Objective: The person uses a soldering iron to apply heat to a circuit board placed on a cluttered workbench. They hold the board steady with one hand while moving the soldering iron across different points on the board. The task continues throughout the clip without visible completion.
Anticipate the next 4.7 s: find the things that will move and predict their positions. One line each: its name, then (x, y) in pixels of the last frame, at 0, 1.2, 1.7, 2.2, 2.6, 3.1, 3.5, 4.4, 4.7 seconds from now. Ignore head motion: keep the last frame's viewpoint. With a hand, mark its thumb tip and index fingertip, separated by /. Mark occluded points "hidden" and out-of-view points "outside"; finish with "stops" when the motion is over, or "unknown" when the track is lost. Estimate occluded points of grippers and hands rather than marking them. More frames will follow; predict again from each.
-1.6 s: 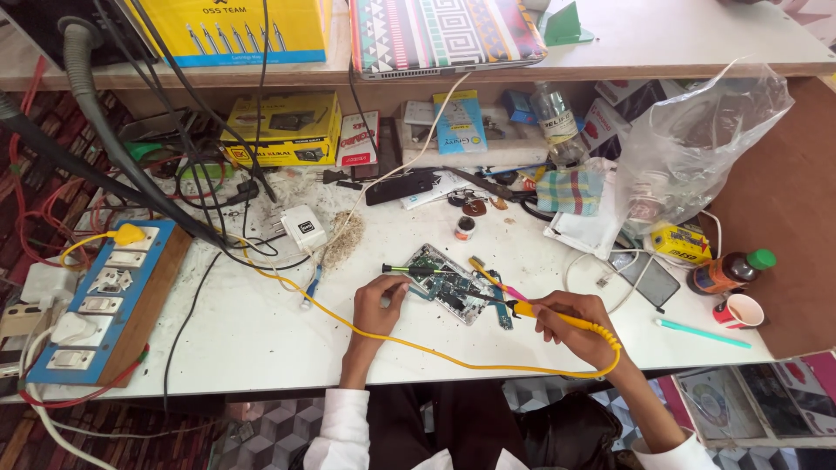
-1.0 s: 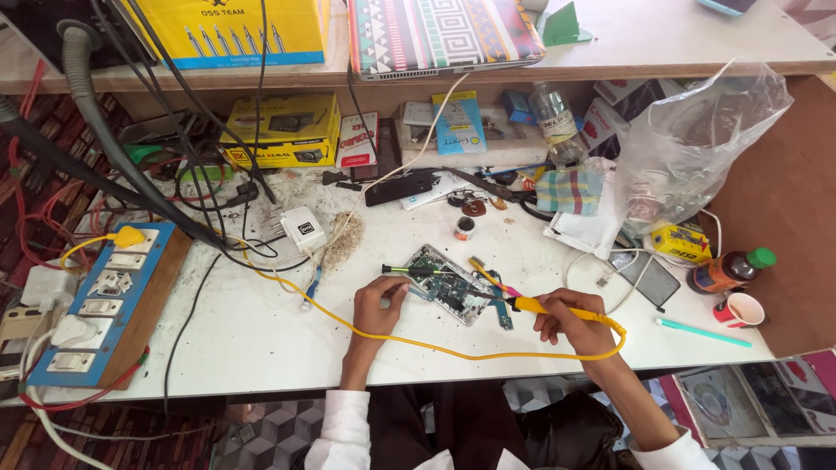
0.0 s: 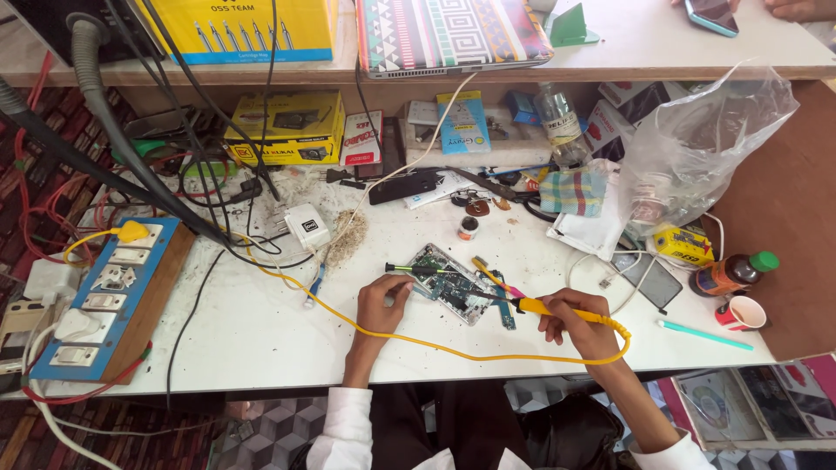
yellow soldering iron: (530, 305) (520, 306) (517, 307) (517, 310) (511, 315) (506, 320) (505, 321) (475, 275) (474, 274)
right hand: (552, 303)/(537, 306) (537, 302)/(524, 309) (534, 305)/(522, 312) (535, 307)/(524, 317) (523, 318)/(513, 312) (512, 331)/(507, 316) (512, 327)/(505, 320) (477, 271)/(485, 275) (471, 270)/(479, 271)

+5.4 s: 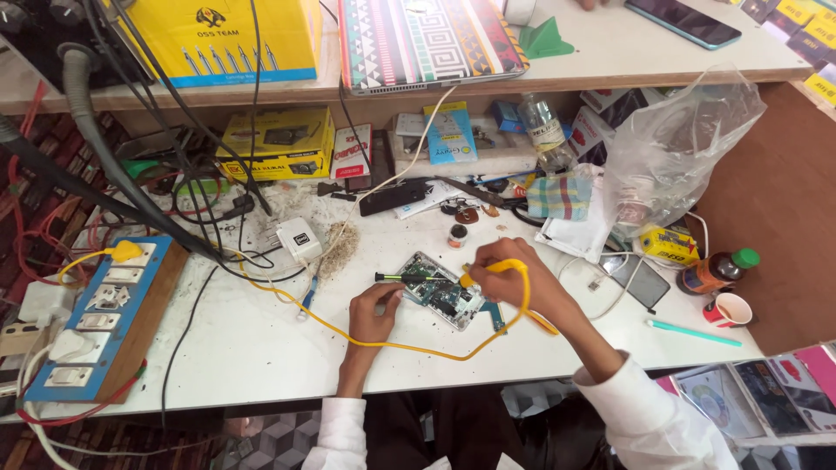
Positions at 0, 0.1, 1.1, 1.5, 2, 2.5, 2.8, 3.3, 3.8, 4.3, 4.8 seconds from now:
yellow soldering iron: (469, 279) (475, 280) (513, 309) (502, 302) (498, 300) (490, 296) (482, 283) (480, 284) (482, 280) (474, 282) (469, 278)
right hand: (475, 272)/(486, 285) (481, 274)/(488, 285) (527, 305)/(522, 311) (515, 299)/(510, 303) (511, 298)/(507, 303) (495, 289)/(498, 299) (488, 278)/(498, 291) (483, 283)/(487, 289) (491, 274)/(491, 277) (481, 274)/(480, 280) (473, 273)/(478, 277)

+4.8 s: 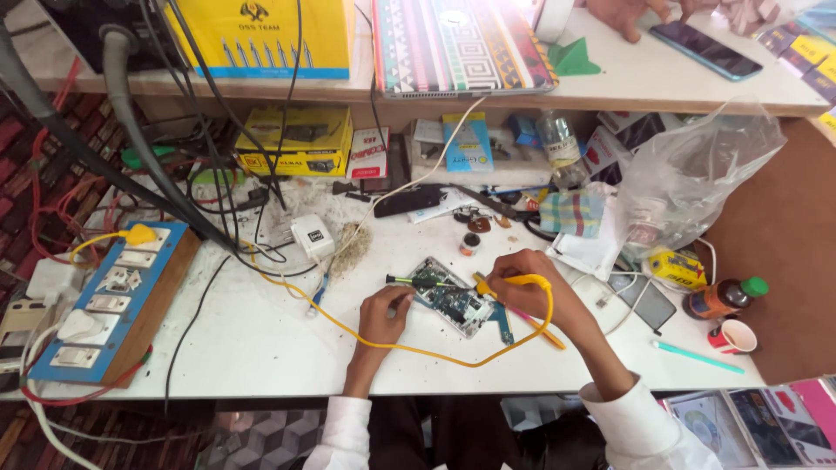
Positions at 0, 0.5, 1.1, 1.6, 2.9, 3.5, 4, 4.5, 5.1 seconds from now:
yellow soldering iron: (486, 287) (482, 283) (485, 274) (480, 276) (515, 291) (496, 294) (491, 290) (489, 283) (479, 278)
right hand: (491, 283)/(494, 286) (482, 281)/(487, 283) (489, 267)/(496, 280) (484, 274)/(486, 277) (526, 287)/(523, 291) (505, 292)/(502, 293) (499, 289)/(496, 292) (497, 273)/(503, 288) (483, 273)/(488, 280)

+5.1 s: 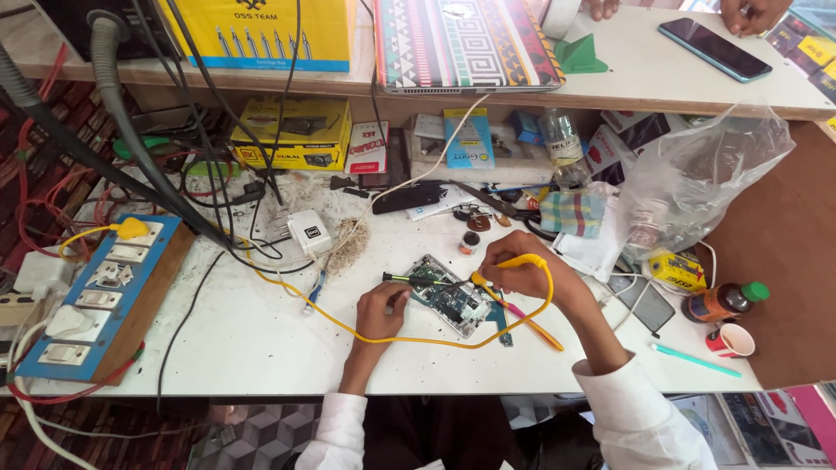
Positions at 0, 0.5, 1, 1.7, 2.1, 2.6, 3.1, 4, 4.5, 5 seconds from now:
yellow soldering iron: (479, 277) (478, 265) (470, 266) (502, 276) (495, 287) (493, 285) (493, 286) (491, 285) (483, 276) (477, 271)
right hand: (484, 272)/(489, 279) (480, 256)/(489, 267) (468, 260)/(477, 266) (511, 269)/(510, 276) (507, 281)/(503, 284) (505, 280)/(500, 282) (504, 280)/(500, 283) (500, 278)/(498, 284) (490, 267)/(499, 283) (480, 261)/(489, 275)

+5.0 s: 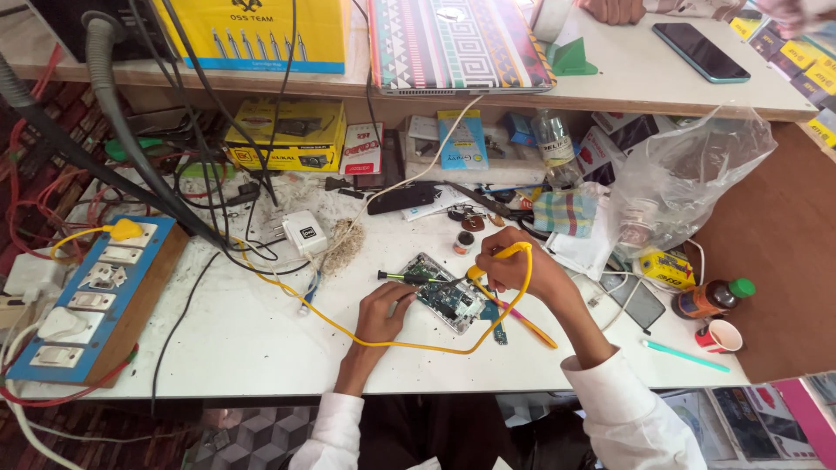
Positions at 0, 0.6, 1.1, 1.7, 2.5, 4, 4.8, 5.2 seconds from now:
yellow soldering iron: (475, 273) (489, 281) (504, 306) (501, 306) (492, 294) (513, 303) (516, 304) (521, 307)
right hand: (478, 262)/(487, 276) (498, 276)/(497, 281) (516, 303)/(512, 305) (512, 299)/(510, 312) (500, 287)/(505, 296) (528, 298)/(520, 307) (532, 300)/(523, 305) (536, 305)/(526, 306)

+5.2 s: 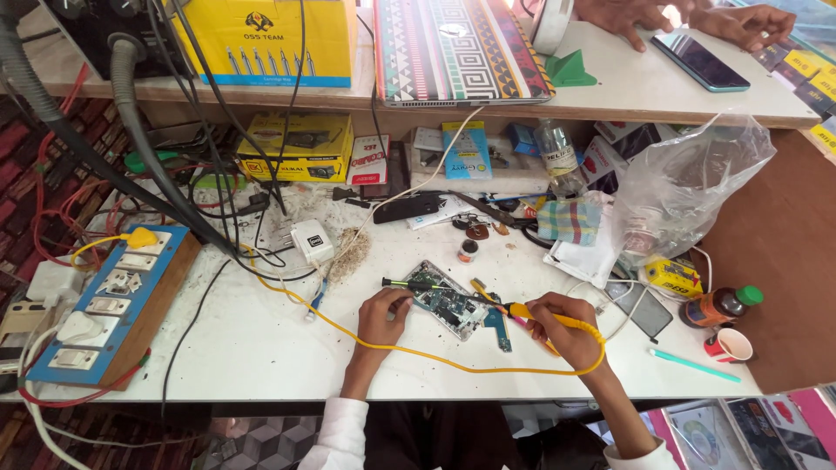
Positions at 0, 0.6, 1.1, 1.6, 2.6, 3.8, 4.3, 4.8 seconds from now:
yellow soldering iron: (521, 311) (519, 314) (521, 314) (504, 316) (507, 314) (504, 317) stops
right hand: (537, 309)/(527, 310) (534, 312)/(523, 315) (537, 312)/(526, 314) (517, 315)/(508, 315) (521, 313)/(510, 314) (517, 316)/(506, 317) stops

